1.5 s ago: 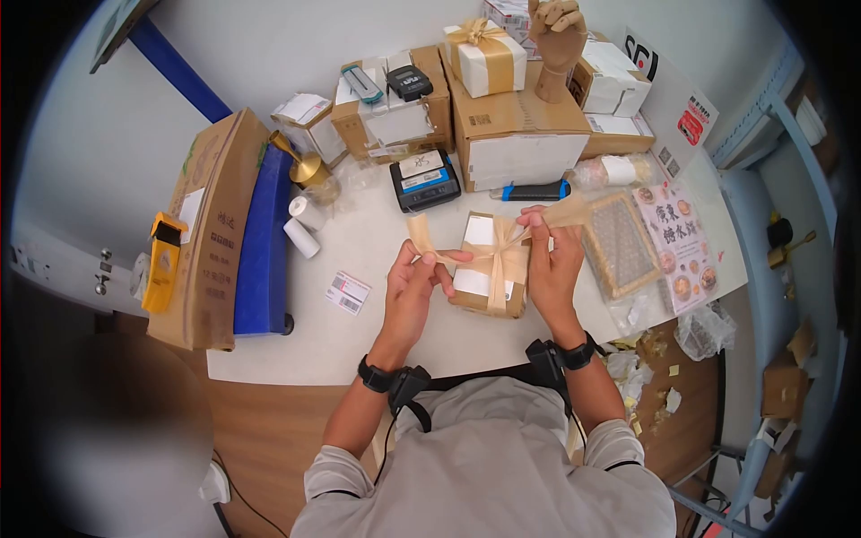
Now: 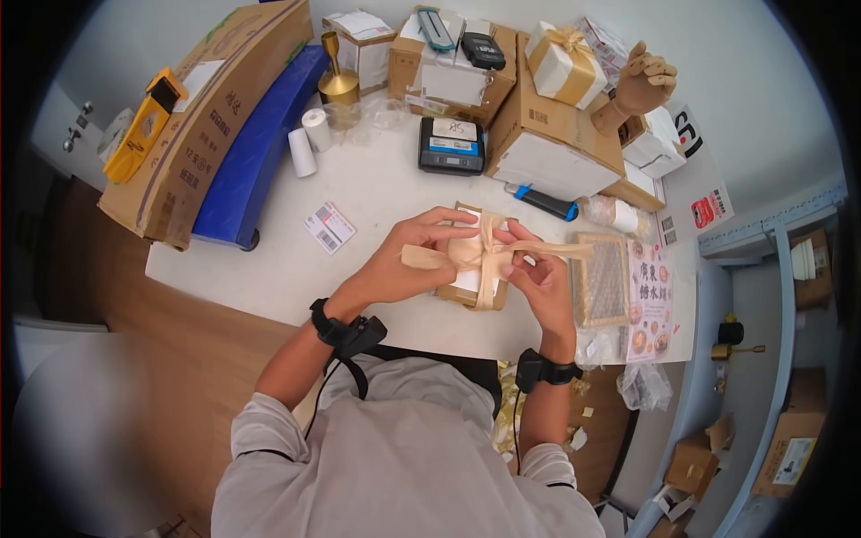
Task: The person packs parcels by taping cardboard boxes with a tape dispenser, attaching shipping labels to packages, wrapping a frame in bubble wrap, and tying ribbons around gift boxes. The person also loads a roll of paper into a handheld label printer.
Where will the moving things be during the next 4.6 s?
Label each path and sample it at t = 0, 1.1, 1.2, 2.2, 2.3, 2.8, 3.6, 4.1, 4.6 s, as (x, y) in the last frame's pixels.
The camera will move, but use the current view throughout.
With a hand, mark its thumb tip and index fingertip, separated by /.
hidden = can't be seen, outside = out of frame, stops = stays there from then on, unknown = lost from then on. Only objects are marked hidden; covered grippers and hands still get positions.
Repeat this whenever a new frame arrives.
small cardboard box with gold ribbon: (478, 258) (468, 268) (473, 263) (479, 270) (480, 270) (486, 280) (479, 276) stops
left hand: (454, 270)/(479, 234) (458, 209)/(470, 240) (459, 209)/(469, 243) (484, 260)/(496, 241) (478, 257)/(493, 242) (492, 249)/(525, 238) (489, 243)/(483, 242) (487, 268)/(483, 269) (489, 267)/(490, 253)
right hand: (509, 253)/(508, 227) (521, 255)/(504, 264) (524, 248)/(507, 259) (505, 237)/(494, 239) (505, 237)/(496, 238) (498, 254)/(493, 240) (493, 263)/(492, 256) stops

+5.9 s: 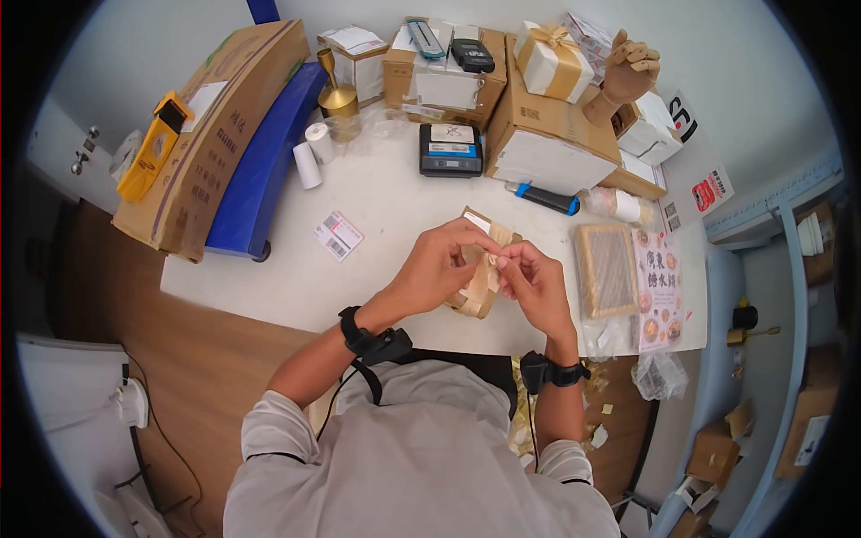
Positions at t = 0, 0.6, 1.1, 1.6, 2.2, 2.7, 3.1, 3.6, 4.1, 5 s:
small cardboard box with gold ribbon: (478, 265) (475, 263) (475, 262) (476, 263) (476, 262) (472, 261) (474, 260) (465, 253) (446, 231) outside
left hand: (483, 262)/(494, 251) (483, 268)/(490, 263) (483, 268)/(486, 261) (488, 267)/(491, 258) (487, 261)/(490, 256) (488, 254)/(484, 247) (461, 237)/(459, 236) (448, 255)/(416, 200) (429, 282)/(407, 178) (374, 292)/(388, 269)
right hand: (499, 261)/(494, 261) (497, 264)/(496, 262) (507, 265)/(507, 261) (495, 269)/(495, 265) (508, 267)/(511, 261) (491, 271)/(498, 251) (512, 269)/(509, 262) (507, 265)/(518, 223) (473, 285)/(481, 193) (473, 14)/outside

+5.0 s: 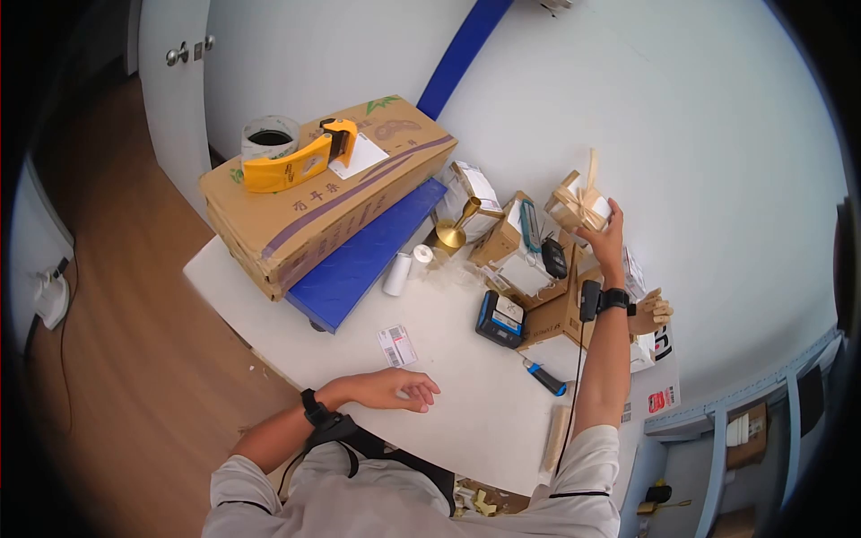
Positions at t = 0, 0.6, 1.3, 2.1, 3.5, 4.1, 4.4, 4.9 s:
small cardboard box with gold ribbon: (579, 206) (563, 213) (567, 219) stops
taped cardboard parcel with white labels: (468, 198) (468, 198) (469, 192) (563, 179) (491, 377) (502, 382) (505, 380) (513, 380)
left hand: (427, 411)/(436, 395) (425, 411)/(435, 398) (423, 401)/(436, 390) (427, 403)/(439, 390) (516, 364)/(518, 328) (503, 377)/(517, 358) (506, 382)/(520, 360) (513, 386)/(525, 362)
right hand: (575, 230)/(608, 199) (569, 218)/(579, 198) (458, 201)/(485, 184) (582, 199)/(608, 193) (552, 394)/(538, 368) (550, 393)/(543, 383) (549, 395)/(543, 380) (540, 414)/(552, 375)

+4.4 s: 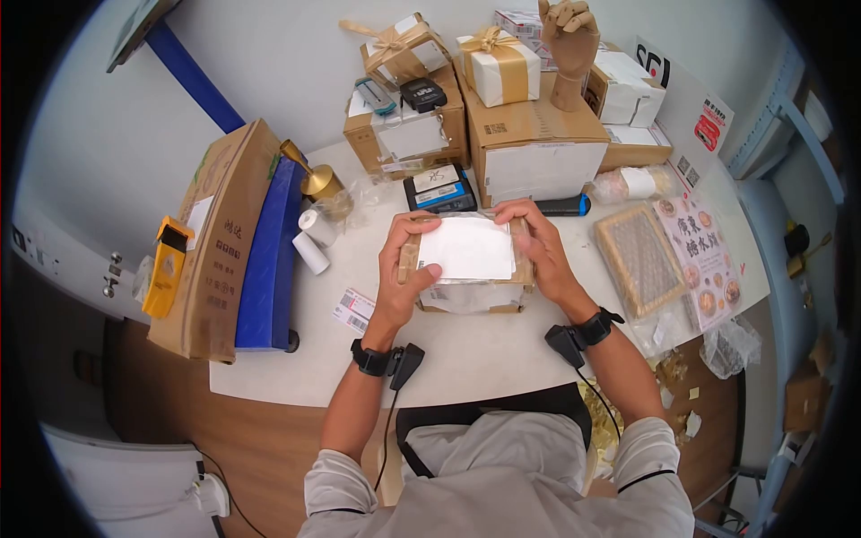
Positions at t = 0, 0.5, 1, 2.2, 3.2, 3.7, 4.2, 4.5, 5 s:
taped cardboard parcel with white labels: (465, 260) (471, 253) (472, 253) (471, 253) (471, 253) (473, 252) (471, 243) (466, 245) (492, 283)
left hand: (436, 271)/(440, 229) (449, 267)/(444, 228) (463, 277)/(463, 249) (461, 271)/(462, 251) unknown
right hand: (514, 239)/(500, 225) (509, 278)/(498, 210) (501, 274)/(492, 215) (502, 253)/(493, 216) (500, 262)/(492, 215) (500, 261)/(495, 211) (514, 229)/(513, 193) (517, 208)/(513, 210) (506, 249)/(503, 238)

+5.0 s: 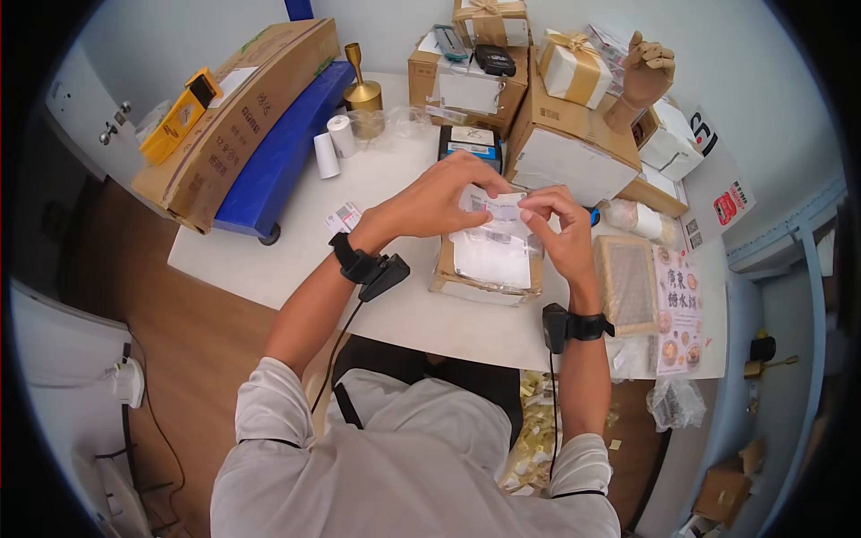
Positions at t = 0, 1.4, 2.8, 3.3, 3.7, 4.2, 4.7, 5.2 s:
left hand: (488, 215)/(493, 208) (474, 245)/(484, 233) (492, 228)/(482, 231) (490, 231)/(489, 236) (488, 232)/(491, 229) (488, 241)/(497, 223) (486, 234)/(496, 221) (484, 233)/(499, 221)
right hand: (522, 217)/(523, 207) (507, 248)/(506, 235) (501, 233)/(502, 239) (505, 240)/(502, 228) (509, 240)/(511, 228) stops

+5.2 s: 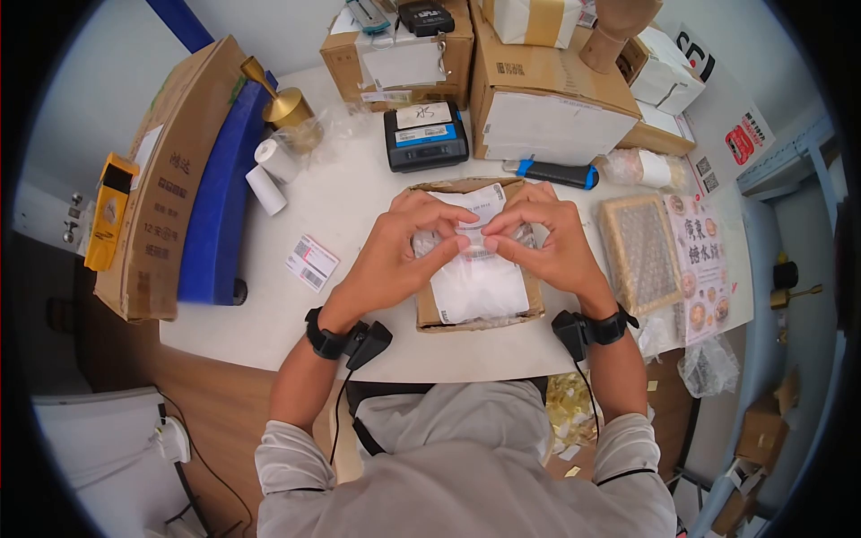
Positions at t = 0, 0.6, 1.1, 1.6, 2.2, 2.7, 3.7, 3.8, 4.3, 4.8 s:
left hand: (458, 248)/(474, 227) (460, 245)/(470, 227) (458, 246)/(474, 226) (457, 251)/(472, 224) (454, 262)/(469, 217) (457, 258)/(467, 228) (442, 247)/(436, 237) (444, 254)/(438, 243) (447, 256)/(441, 236) (452, 260)/(445, 256)

